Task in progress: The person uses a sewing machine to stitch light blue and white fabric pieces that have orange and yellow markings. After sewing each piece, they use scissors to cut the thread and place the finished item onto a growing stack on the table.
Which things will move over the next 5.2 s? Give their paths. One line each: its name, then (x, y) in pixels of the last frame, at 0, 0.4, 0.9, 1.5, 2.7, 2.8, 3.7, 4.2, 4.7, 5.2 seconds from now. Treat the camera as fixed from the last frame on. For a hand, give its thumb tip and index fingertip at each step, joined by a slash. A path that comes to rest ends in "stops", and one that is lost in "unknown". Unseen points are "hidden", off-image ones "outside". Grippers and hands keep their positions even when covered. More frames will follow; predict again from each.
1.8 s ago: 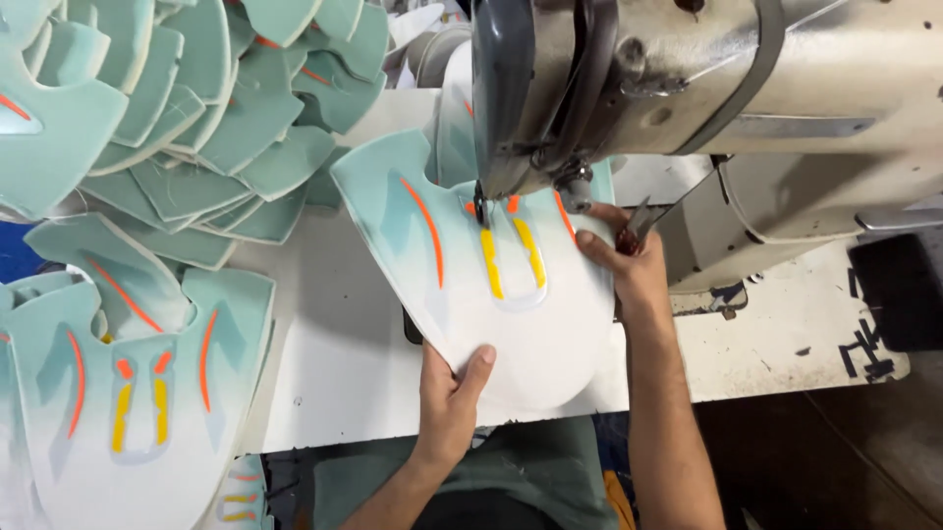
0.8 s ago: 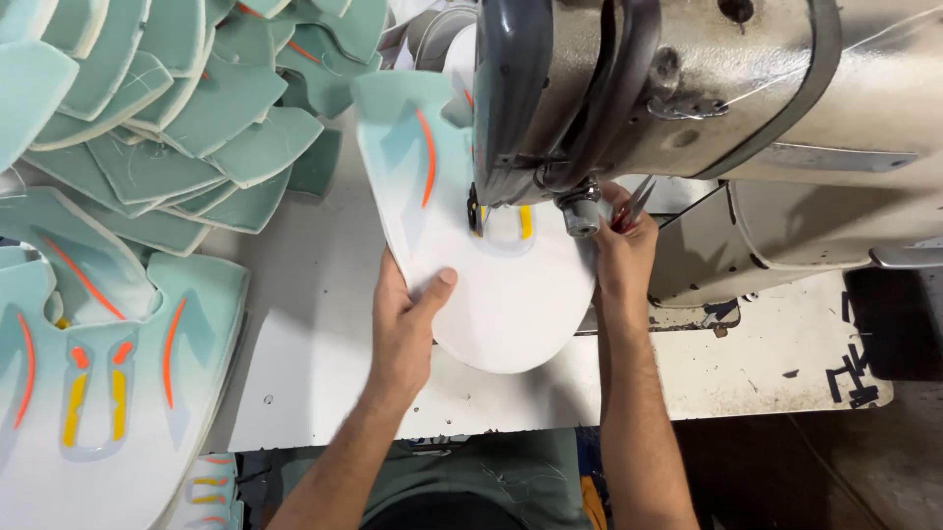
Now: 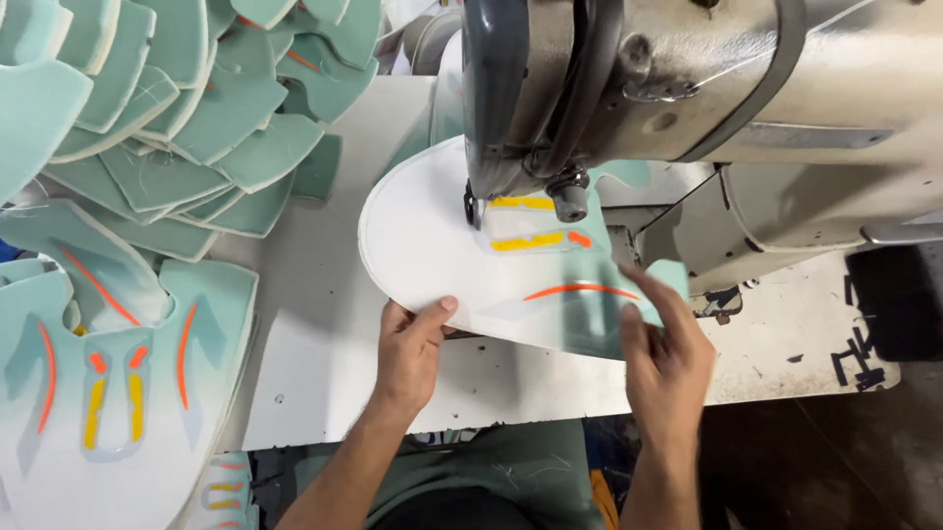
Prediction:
small red-handled thread scissors: (577, 301) (549, 363) (590, 291) (634, 213) (484, 399) (481, 400) (628, 331) (626, 291) (721, 195) hidden
light blue and white shoe upper: (523, 224) (517, 239) (496, 252) (482, 213) (457, 175) (457, 175) (457, 175) (457, 175) (457, 175) (440, 141)
light blue and white shoe upper: (115, 409) (115, 409) (115, 409) (115, 409) (116, 383) (113, 388) (496, 346) (485, 306) (498, 269) (498, 269)
left hand: (446, 300)/(446, 277) (499, 373)/(486, 322) (360, 326)/(347, 289) (349, 254)/(341, 226) (103, 388)/outside (87, 389)/outside (414, 345)/(416, 319) (405, 302)/(402, 267) (317, 265)/(273, 222) (415, 153)/(382, 117)
right hand: (630, 302)/(630, 277) (544, 349)/(560, 302) (590, 270)/(604, 259) (588, 209)/(593, 214) (460, 409)/(447, 410) (459, 411)/(447, 414) (588, 322)/(582, 305) (577, 282)/(572, 275) (723, 217)/(698, 205) (558, 208)/(521, 186)

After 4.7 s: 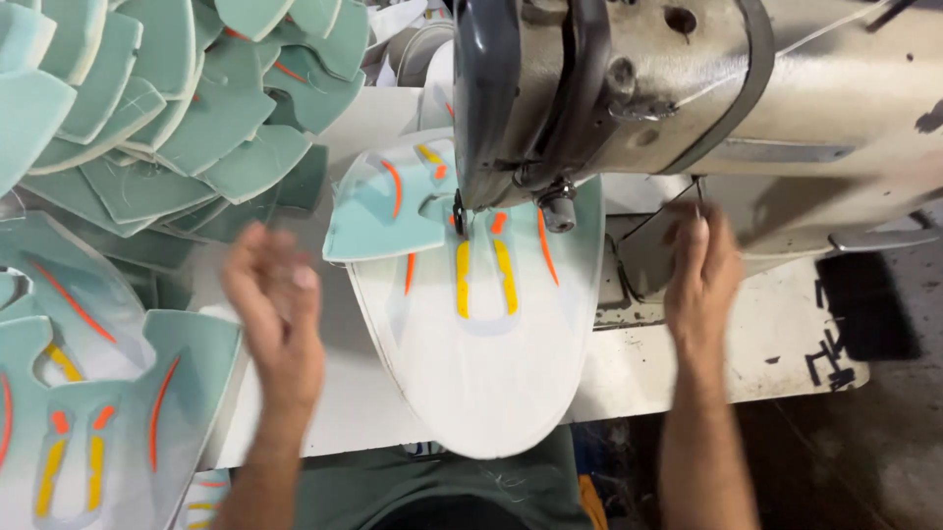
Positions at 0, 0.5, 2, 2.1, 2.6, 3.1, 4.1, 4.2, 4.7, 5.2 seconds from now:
small red-handled thread scissors: (698, 203) hidden (611, 234) (610, 230) (602, 189) (611, 262) (548, 363) (525, 383) (617, 274) (623, 226)
light blue and white shoe upper: (435, 169) (427, 151) (434, 104) stops
light blue and white shoe upper: (485, 280) (485, 280) (483, 272) (484, 266) (483, 229) (484, 227) (510, 244) (505, 249) (488, 259) (475, 221)
left hand: (305, 274)/(261, 232) (403, 163)/(370, 128) (440, 354)/(421, 307) (437, 347)/(418, 299) (436, 296)/(416, 249) (391, 266)/(394, 241) (490, 372)/(478, 322) (479, 380)/(469, 339) (356, 314)/(350, 284) (349, 254)/(344, 228)
right hand: (700, 223)/(677, 212) (544, 216)/(508, 194) (564, 234)/(567, 217) (564, 230)/(569, 214) (573, 191)/(570, 182) (570, 246)/(575, 227) (537, 350)/(551, 308) (527, 365)/(542, 321) (576, 278)/(583, 277) (572, 227)/(578, 230)

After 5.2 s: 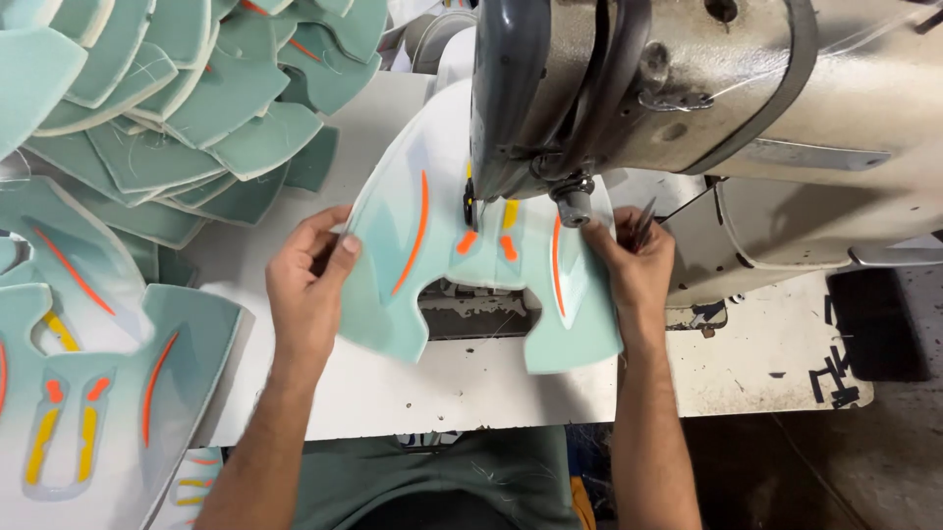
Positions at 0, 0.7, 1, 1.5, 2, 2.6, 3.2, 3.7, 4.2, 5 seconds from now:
small red-handled thread scissors: (642, 225) (620, 363) (511, 370) (521, 394) (636, 326) (633, 258) hidden hidden (637, 277) (632, 252)
light blue and white shoe upper: (491, 211) (465, 173) (465, 173) (465, 173) (465, 173) (465, 173) (442, 157) (432, 81) (478, 114) (449, 82)
light blue and white shoe upper: (63, 443) (86, 424) (58, 428) (395, 405) (493, 342) (493, 280) (497, 265) (497, 265) (508, 279) (499, 267)
left hand: (357, 238)/(352, 210) (73, 406)/outside (54, 403)/outside (322, 392)/(323, 354) (408, 335)/(413, 311) (409, 280)/(407, 250) (393, 155)/(344, 109) (423, 82)/(413, 15) (476, 81)/(477, 55) (453, 348)/(439, 301)
right hand: (589, 224)/(595, 228) (591, 357)/(581, 356) (487, 375)/(475, 373) (489, 389)/(485, 386) (587, 319)/(581, 306) (582, 248)/(576, 242) (587, 172)/(587, 165) (530, 167)/(536, 147) (611, 269)/(629, 225) (574, 248)/(577, 227)

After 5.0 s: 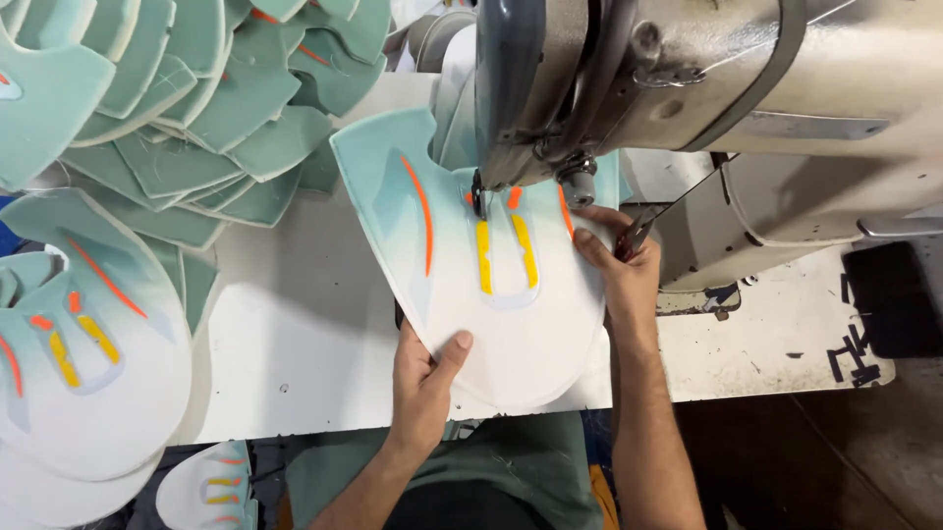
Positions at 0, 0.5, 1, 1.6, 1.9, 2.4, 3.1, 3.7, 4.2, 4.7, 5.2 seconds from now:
small red-handled thread scissors: (635, 236) (624, 191) (628, 197) hidden hidden hidden (647, 232) (641, 315) (554, 356) (468, 427) (626, 343)
light blue and white shoe upper: (505, 256) (500, 219) (501, 203) (518, 204) (530, 215) (511, 249) (500, 207) (484, 181) stops
light blue and white shoe upper: (81, 349) (81, 349) (81, 349) (81, 349) (81, 349) (81, 349) (81, 349) (81, 349) (87, 339) (140, 487) (496, 360)
left hand: (464, 334)/(449, 291) (455, 282)/(436, 233) (440, 245)/(431, 210) (478, 294)/(483, 277) (442, 271)/(449, 257) (415, 357)/(393, 318) (372, 259)/(357, 227) (143, 361)/(93, 354) (87, 364)/outside (44, 518)/(22, 485) (425, 364)/(426, 332)
right hand: (578, 234)/(580, 214) (583, 200)/(587, 177) (588, 199)/(588, 178) (572, 318)/(573, 295) (579, 294)/(592, 251) (639, 343)/(626, 318) (604, 220)/(605, 233) (614, 308)/(618, 312) (533, 358)/(519, 359) (444, 436)/(429, 439) (575, 339)/(568, 325)

